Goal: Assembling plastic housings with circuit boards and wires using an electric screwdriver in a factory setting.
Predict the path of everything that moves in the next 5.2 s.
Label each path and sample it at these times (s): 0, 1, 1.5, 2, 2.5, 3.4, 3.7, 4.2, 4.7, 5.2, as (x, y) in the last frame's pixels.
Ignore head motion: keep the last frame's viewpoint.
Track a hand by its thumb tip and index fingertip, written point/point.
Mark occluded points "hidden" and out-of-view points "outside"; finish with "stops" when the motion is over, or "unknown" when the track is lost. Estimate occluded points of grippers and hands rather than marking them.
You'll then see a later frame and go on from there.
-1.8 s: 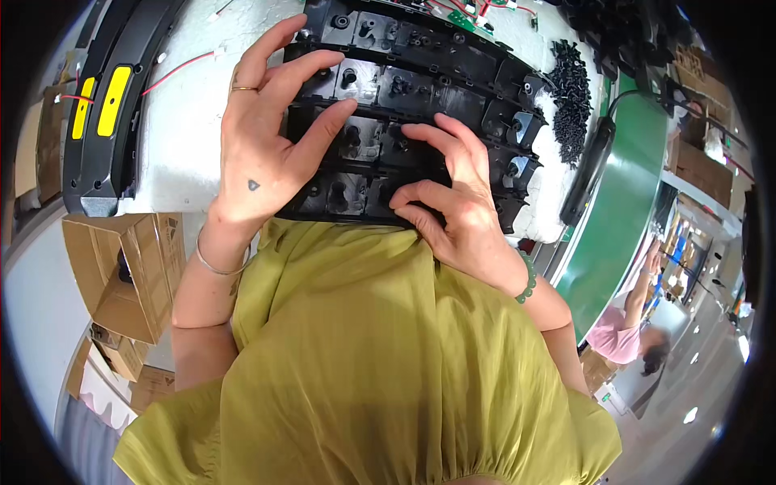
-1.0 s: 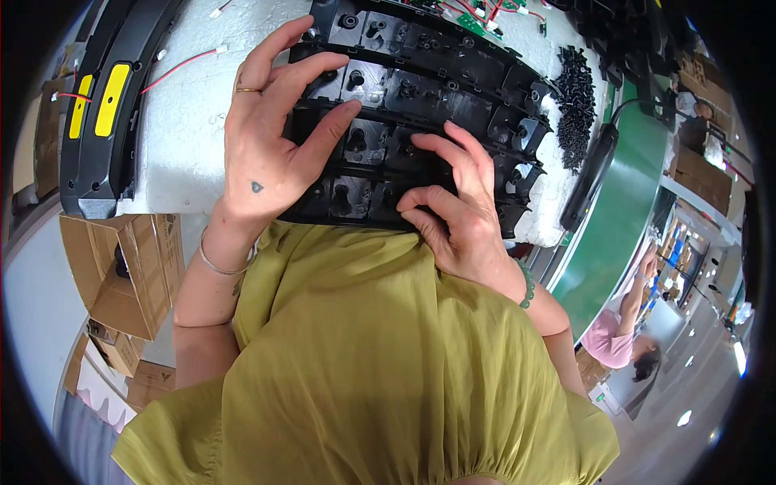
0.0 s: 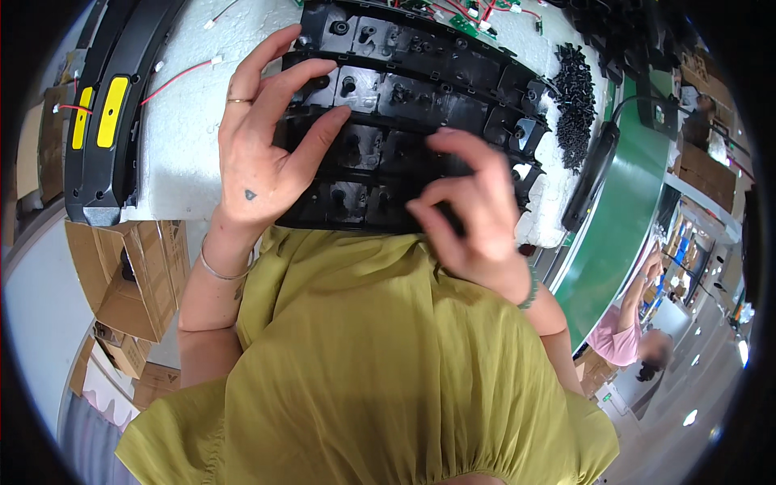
black electric screwdriver: (590, 176) (645, 240) (633, 229) (647, 216) (643, 191) (650, 286) (643, 305) (639, 312) (638, 302) (636, 318)
green circuit board with red wire: hidden hidden (623, 4) (573, 58) (522, 42) hidden hidden hidden (498, 73) (449, 133)
left hand: (334, 112)/(332, 67) (533, 39)/(532, 40) outside (556, 58)/(569, 57) (503, 45)/(556, 39) (554, 166)/(575, 158) (552, 165)/(572, 155) (548, 168)/(567, 162) (495, 45)/(495, 23) (479, 71)/(480, 61)
right hand: (425, 196)/(436, 189) (652, 238)/(661, 211) (646, 222)/(658, 209) (656, 203)/(674, 193) (649, 170)/(662, 162) (682, 340)/(707, 326) (668, 363)/(696, 352) (662, 382)/(688, 371) (654, 343)/(692, 333) (647, 356)/(684, 347)

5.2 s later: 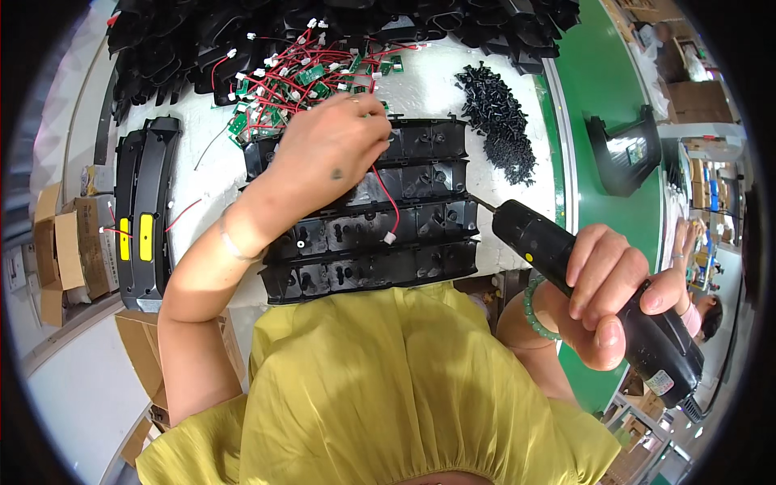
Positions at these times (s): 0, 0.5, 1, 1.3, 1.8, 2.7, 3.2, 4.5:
black electric screwdriver: (597, 295) (490, 335) (445, 381) (434, 373) (415, 372) (517, 343) (615, 205) (604, 314)
green circuit board with red wire: (349, 206) (323, 275) (361, 276) (358, 272) (358, 274) (359, 272) (357, 274) (356, 278)
left hand: (377, 141)/(373, 133) (316, 285)/(315, 265) (354, 281)/(355, 277) (351, 283)/(354, 275) (350, 283)/(347, 284) (348, 287)/(353, 278) (340, 275)/(341, 265) (488, 208)/(495, 202)
right hand: (601, 334)/(654, 302) (510, 405)/(558, 385) (440, 424)/(482, 418) (429, 411)/(463, 406) (405, 409)/(439, 403) (494, 393)/(553, 370) (606, 180)/(622, 168) (627, 375)/(664, 358)

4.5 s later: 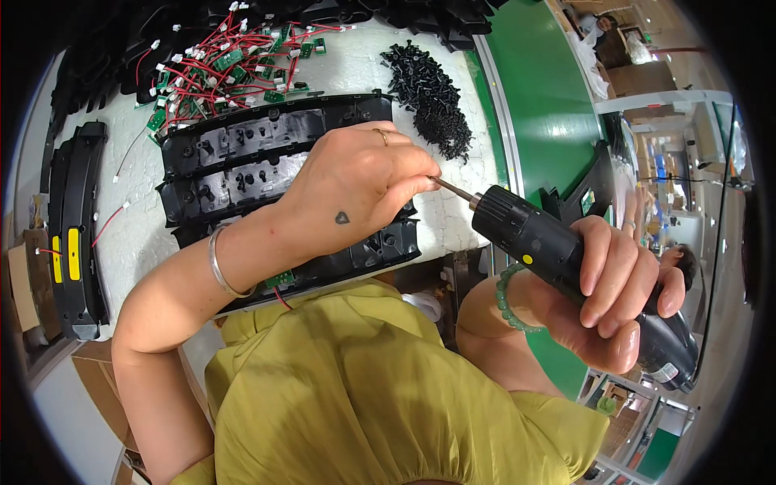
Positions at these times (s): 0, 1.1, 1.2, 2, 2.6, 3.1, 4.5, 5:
black electric screwdriver: (582, 276) (360, 370) (357, 370) (299, 384) (316, 380) (332, 382) (335, 399) (571, 178)
left hand: (422, 183)/(430, 175) (261, 294)/(261, 282) (263, 294)/(262, 286) (280, 288)/(274, 274) (277, 290)/(270, 252) (274, 307)/(292, 280) (261, 292)/(258, 273) (250, 293)/(250, 275)
right hand: (627, 340)/(667, 310) (374, 456)/(398, 427) (371, 455)/(395, 426) (297, 443)/(321, 418) (339, 478)/(367, 456) outside/(407, 463) (302, 447)/(299, 423) (567, 153)/(582, 137)

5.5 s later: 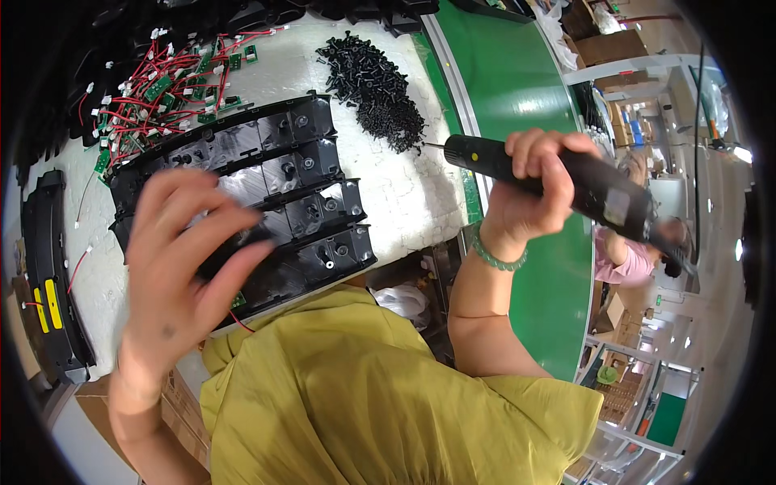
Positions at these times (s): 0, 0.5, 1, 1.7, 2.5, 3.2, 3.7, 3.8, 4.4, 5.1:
black electric screwdriver: (552, 179) (570, 210) (571, 239) (564, 253) (567, 240) (562, 247) (338, 342) (316, 354) (268, 350) (223, 380)
green circuit board with red wire: (235, 59) (235, 59) (235, 59) (235, 59) hidden hidden (214, 252) (217, 252) (226, 250) (227, 245)
left hand: (254, 246)/(245, 213) (402, 135)/(402, 137) (394, 134)/(399, 139) (381, 139)/(393, 160) (264, 84)/(266, 78) unknown
right hand: (550, 155)/(572, 131) (599, 219)/(628, 187) (627, 285)/(661, 251) (631, 317)/(662, 275) (628, 296)/(666, 265) (617, 293)/(651, 259) (386, 426)/(448, 384) (346, 427)/(396, 387) (279, 407)/(296, 347) (225, 433)/(212, 388)

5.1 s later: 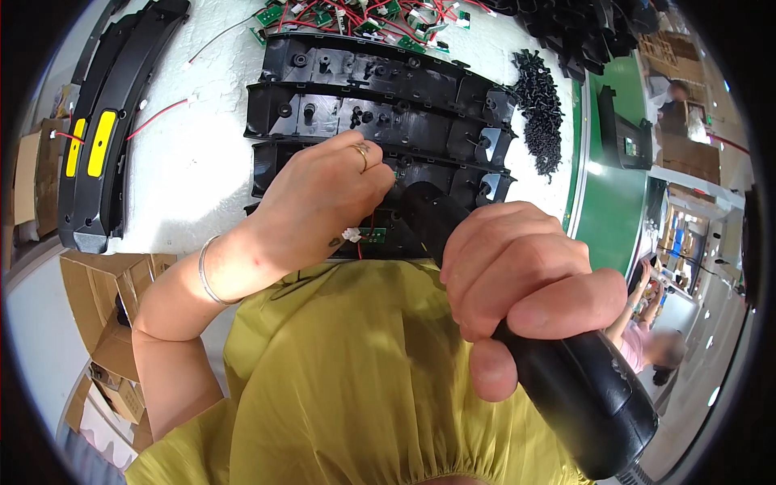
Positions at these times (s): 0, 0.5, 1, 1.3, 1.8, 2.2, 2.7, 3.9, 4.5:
black electric screwdriver: (527, 321) (476, 325) (641, 269) (638, 237) (642, 258) (647, 296) (647, 304) (507, 291) (464, 287)
green circuit board with red wire: (395, 176) (384, 178) (372, 180) (369, 178) hidden hidden hidden (383, 178) (387, 179)
left hand: (363, 195)/(372, 189) (355, 207)/(372, 193) (355, 197)/(368, 184) (348, 169)/(371, 156) (446, 144)/(464, 128) (538, 196)/(549, 181) (530, 193)/(537, 179) (353, 186)/(360, 166) (355, 187)/(361, 173)
right hand: (446, 385)/(516, 328) (413, 349)/(474, 329) (644, 286)/(680, 257) (641, 212)/(655, 206) (658, 249)/(674, 237) (667, 332)/(691, 316) (670, 358)/(693, 340) (500, 364)/(574, 310) (421, 358)/(504, 312)

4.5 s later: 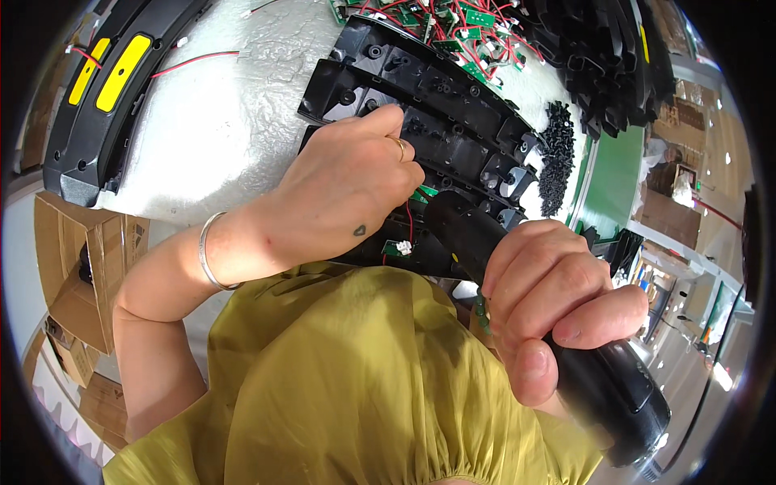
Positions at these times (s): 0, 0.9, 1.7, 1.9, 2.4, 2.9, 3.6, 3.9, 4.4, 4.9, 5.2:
black electric screwdriver: (546, 318) (578, 340) (581, 353) (575, 346) (565, 334) (557, 323) (573, 341) (645, 301) (617, 279) (617, 278) (618, 296)
left hand: (392, 194)/(403, 183) (407, 228)/(444, 206) (400, 247)/(452, 236) (398, 246)/(455, 240) (400, 214)/(451, 182) (395, 188)/(412, 176) (390, 184)/(409, 178) (391, 173)/(414, 166) (450, 204)/(467, 181) (487, 208)/(508, 193) (506, 206)/(522, 194)
right hand: (504, 372)/(571, 338) (607, 425)/(647, 397) (601, 423)/(645, 396) (602, 424)/(647, 393) (568, 394)/(628, 366) (542, 359)/(601, 328) (523, 377)/(596, 342) (657, 297)/(675, 285) (626, 262)/(637, 259) (625, 262)/(635, 261) (630, 286)/(641, 283)

